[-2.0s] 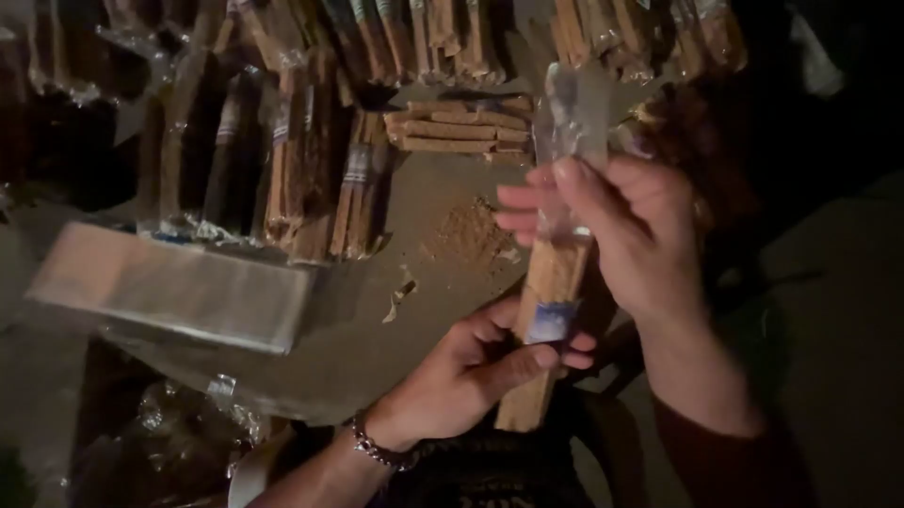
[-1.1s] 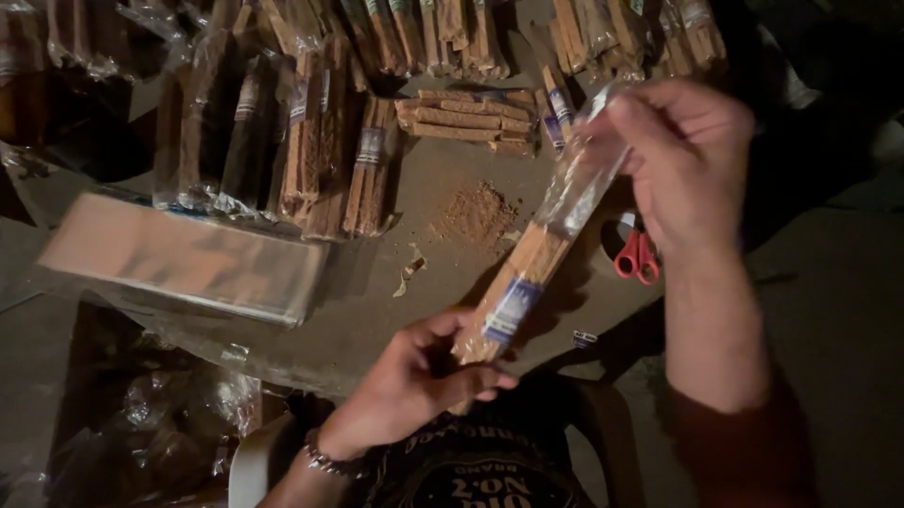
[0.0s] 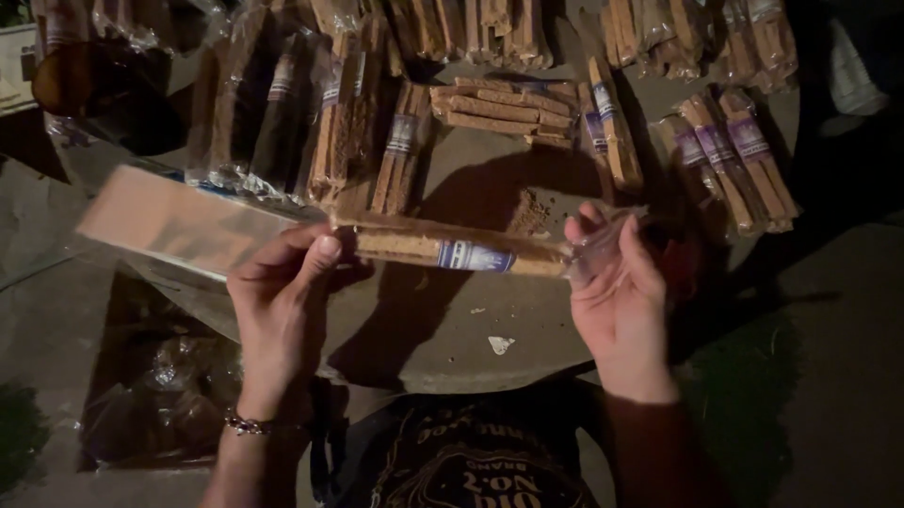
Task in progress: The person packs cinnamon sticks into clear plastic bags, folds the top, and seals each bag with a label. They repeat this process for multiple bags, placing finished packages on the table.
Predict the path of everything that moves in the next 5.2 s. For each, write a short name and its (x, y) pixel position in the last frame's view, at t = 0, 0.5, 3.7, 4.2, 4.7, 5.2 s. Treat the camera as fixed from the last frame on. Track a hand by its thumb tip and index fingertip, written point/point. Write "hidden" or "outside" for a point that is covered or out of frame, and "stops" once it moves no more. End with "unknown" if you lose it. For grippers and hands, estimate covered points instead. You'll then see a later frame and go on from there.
clear plastic bag with blue label: (473, 253) (445, 256) hidden hidden (237, 269) (230, 338)
bunch of cinnamon sticks: (452, 250) (420, 253) (477, 137) (494, 124) (497, 138) (547, 158)
left hand: (331, 242)/(345, 237) (288, 231)/(303, 240) outside/(58, 34) unknown
right hand: (628, 226)/(612, 214) (629, 233)/(606, 233) (455, 133)/(458, 81) (486, 121)/(486, 81) (522, 110)/(504, 105) (563, 136)/(555, 123)

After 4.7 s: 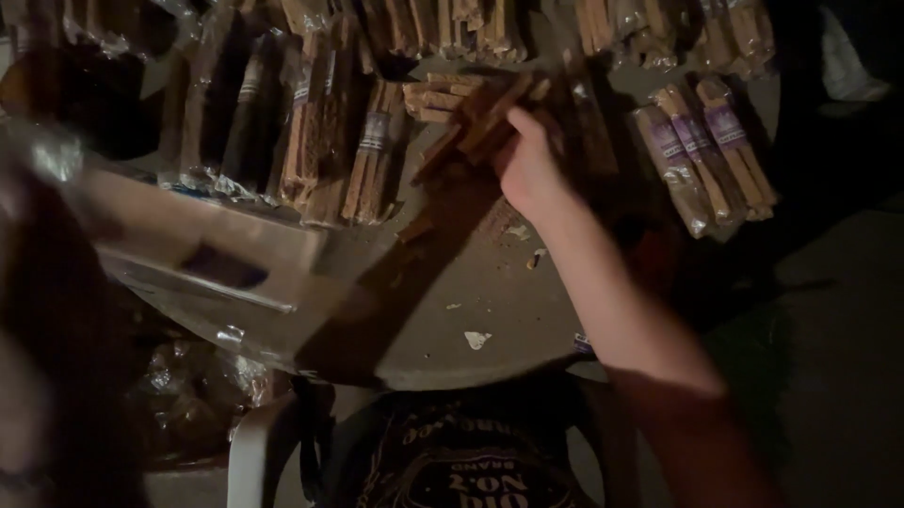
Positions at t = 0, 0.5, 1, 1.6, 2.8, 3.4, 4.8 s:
clear plastic bag with blue label: (212, 261) (217, 334) (220, 344) (255, 335) (291, 345) (423, 361) (577, 383)
bunch of cinnamon sticks: (480, 127) (529, 145) (519, 153) stops
left hand: (38, 234)/(89, 272) (71, 335)/(59, 341) (62, 339)/(46, 355) (133, 333)/(116, 342) (131, 341)/(125, 358) (244, 364)/(239, 367) (484, 433)/(526, 346)
right hand: (502, 97)/(484, 93) (541, 120)/(534, 108) (564, 157)/(577, 144) (682, 251)/(686, 263) (435, 359)/(428, 351) (583, 335)/(576, 323) (708, 335)/(678, 315)

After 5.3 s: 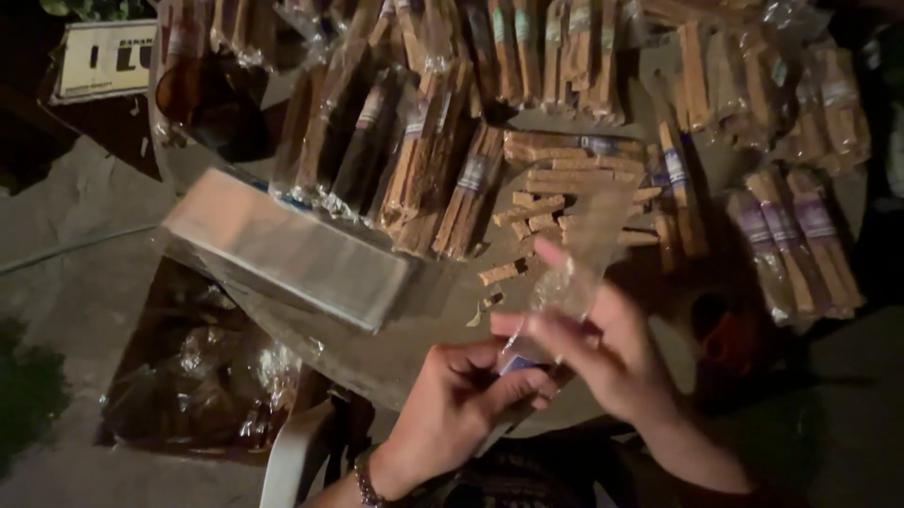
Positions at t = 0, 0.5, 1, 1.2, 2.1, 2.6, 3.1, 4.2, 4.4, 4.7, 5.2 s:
clear plastic bag with blue label: (558, 303) (458, 164) (443, 91) stops
plain clear plastic bag: hidden hidden hidden (281, 245) (481, 254) (571, 404) (611, 433) (567, 381) (564, 390) (568, 390) (576, 416)
left hand: (544, 379)/(551, 391) (447, 428)/(460, 438) (398, 348)/(396, 313) (396, 310)/(405, 295) (372, 300)/(377, 294) (447, 376)/(448, 371) outside/(612, 401) (450, 361)/(462, 368) (445, 364)/(451, 370) (438, 355)/(442, 359) (525, 395)/(548, 407)
right hand: (540, 322)/(540, 241) (464, 57)/(479, 28) (432, 262)/(395, 238) (454, 276)/(391, 273) (615, 203)/(609, 223) (705, 436)/(698, 416) (599, 436)/(598, 418) (698, 400)/(688, 395) (691, 424)/(692, 401) (696, 440)/(686, 422) (590, 475)/(631, 371)

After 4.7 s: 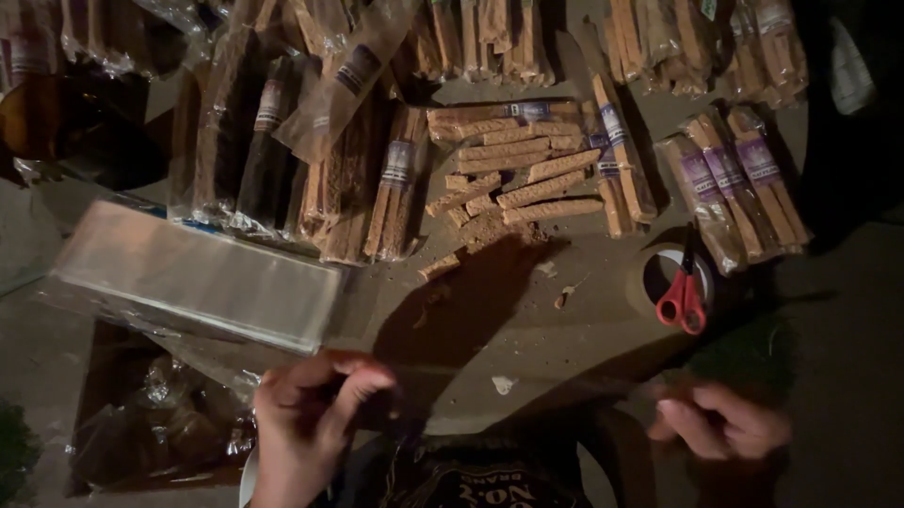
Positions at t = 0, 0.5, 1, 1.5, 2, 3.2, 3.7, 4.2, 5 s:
plain clear plastic bag: (523, 388) (524, 427) (547, 359) (520, 399) (515, 404) (601, 380) (756, 366) (714, 331) (593, 258)
left hand: (381, 374)/(389, 375) (475, 405)/(497, 418) (514, 386)/(518, 389) (438, 403)/(451, 395) (450, 411)/(456, 406) (497, 435)/(513, 429) (506, 236)/(534, 247) (573, 205)/(564, 216) (610, 123)/(659, 82)
right hand: (662, 409)/(651, 392) (558, 469)/(586, 357) (592, 323)/(585, 318) (588, 381)/(590, 391) (574, 392)/(568, 380) (847, 385)/(719, 365) (852, 304)/(823, 341) (761, 334)/(747, 299) (624, 258)/(617, 244)

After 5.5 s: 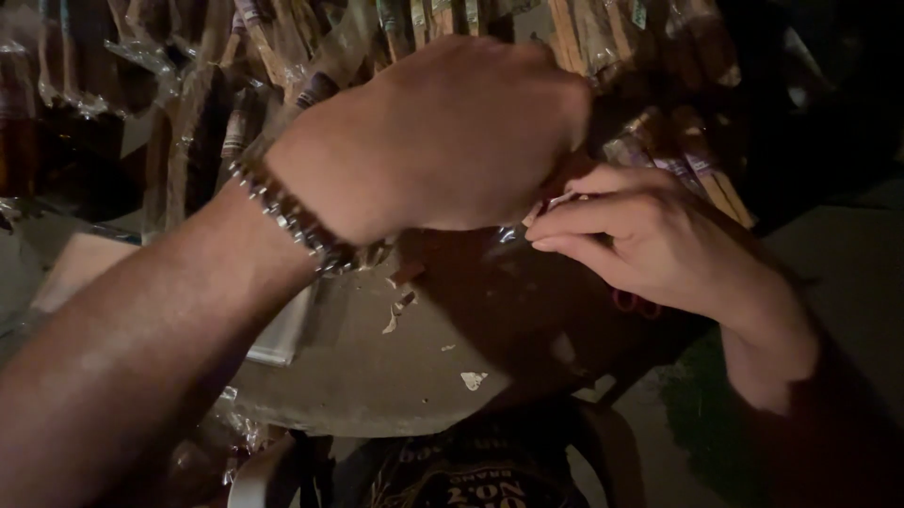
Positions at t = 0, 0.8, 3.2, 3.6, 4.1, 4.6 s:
plain clear plastic bag: (508, 240) (536, 192) (687, 182) (653, 201) (606, 185) (588, 182)
short cinnamon stick piece: (542, 158) (535, 210) (595, 254) (586, 268) (557, 254) (523, 229)
left hand: (527, 143)/(529, 187) (604, 116)/(616, 87) (511, 169)/(530, 139) (532, 168)/(517, 161) (615, 39)/(612, 43) (631, 48)/(617, 12)
right hand: (548, 253)/(533, 233) (569, 197)/(563, 180) (800, 147)/(795, 109) (738, 158)/(728, 141) (639, 173)/(642, 159) (667, 142)/(665, 132)

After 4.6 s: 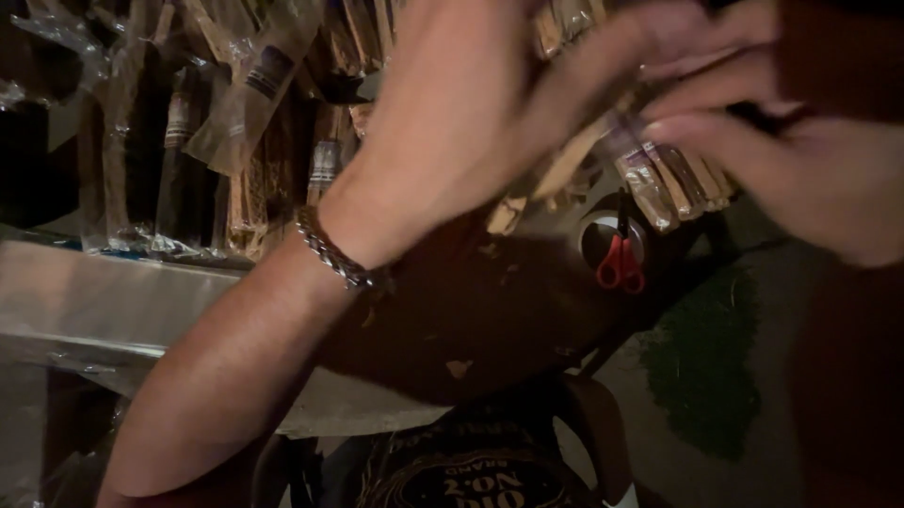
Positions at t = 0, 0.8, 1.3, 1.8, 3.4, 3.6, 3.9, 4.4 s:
bunch of cinnamon sticks: hidden hidden (465, 29) (499, 137) (486, 52) (430, 47) (460, 58) (472, 58)
plain clear plastic bag: (572, 162) (609, 154) (586, 162) (483, 162) (490, 60) (448, 62) (464, 66) (489, 74)
short cinnamon stick piece: (506, 216) (538, 223) (528, 239) hidden (456, 170) (444, 167) (469, 169) (506, 159)
cinnamon stick: (572, 158) (588, 188) (565, 206) (466, 216) (485, 156) (484, 159) (504, 171) (541, 183)
left hand: (621, 12)/outside (382, 188)/(419, 144) (458, 78)/(460, 83) outside/(539, 16) (499, 127)/(501, 123) (461, 65)/(479, 74) (500, 92)/(493, 110) (521, 28)/(531, 50)
right hand: (655, 117)/(652, 105) (696, 115)/(684, 109) (628, 152)/(637, 138) (535, 132)/(556, 114) unknown

